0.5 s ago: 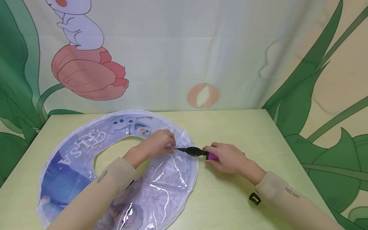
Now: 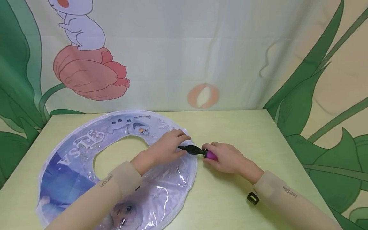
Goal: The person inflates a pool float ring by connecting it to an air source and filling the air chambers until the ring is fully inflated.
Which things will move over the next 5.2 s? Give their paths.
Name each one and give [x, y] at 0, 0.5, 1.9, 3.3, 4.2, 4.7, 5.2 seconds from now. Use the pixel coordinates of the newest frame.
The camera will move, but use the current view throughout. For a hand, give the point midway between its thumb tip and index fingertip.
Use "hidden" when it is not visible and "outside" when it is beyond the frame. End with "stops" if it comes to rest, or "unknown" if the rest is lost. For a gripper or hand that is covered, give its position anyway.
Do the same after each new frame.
lavender Elsa pool float ring: [86, 147] [87, 149] [72, 152] [63, 152] [69, 152] [61, 153] [70, 153]
pink hand pump with black nozzle: [210, 154] [209, 152] [199, 140] [205, 134] [200, 134] [202, 137] [195, 137]
left hand: [184, 141] [191, 144] [180, 138] [171, 131] [175, 130] [172, 132] [178, 133]
right hand: [197, 151] [199, 149] [197, 141] [204, 132] [198, 132] [199, 135] [191, 135]

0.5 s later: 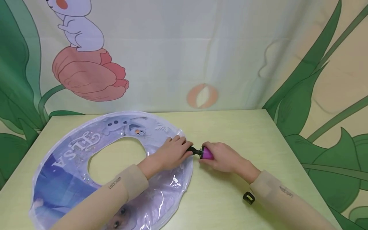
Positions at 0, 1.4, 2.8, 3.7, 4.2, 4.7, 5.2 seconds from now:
lavender Elsa pool float ring: [81, 150] [66, 154] [56, 153] [62, 154] [54, 155] [64, 154] [61, 155]
pink hand pump with black nozzle: [206, 153] [195, 141] [202, 134] [196, 135] [199, 137] [191, 138] [193, 134]
left hand: [188, 145] [177, 139] [167, 132] [172, 131] [169, 133] [174, 134] [174, 133]
right hand: [195, 150] [194, 142] [201, 133] [194, 132] [196, 136] [188, 136] [189, 133]

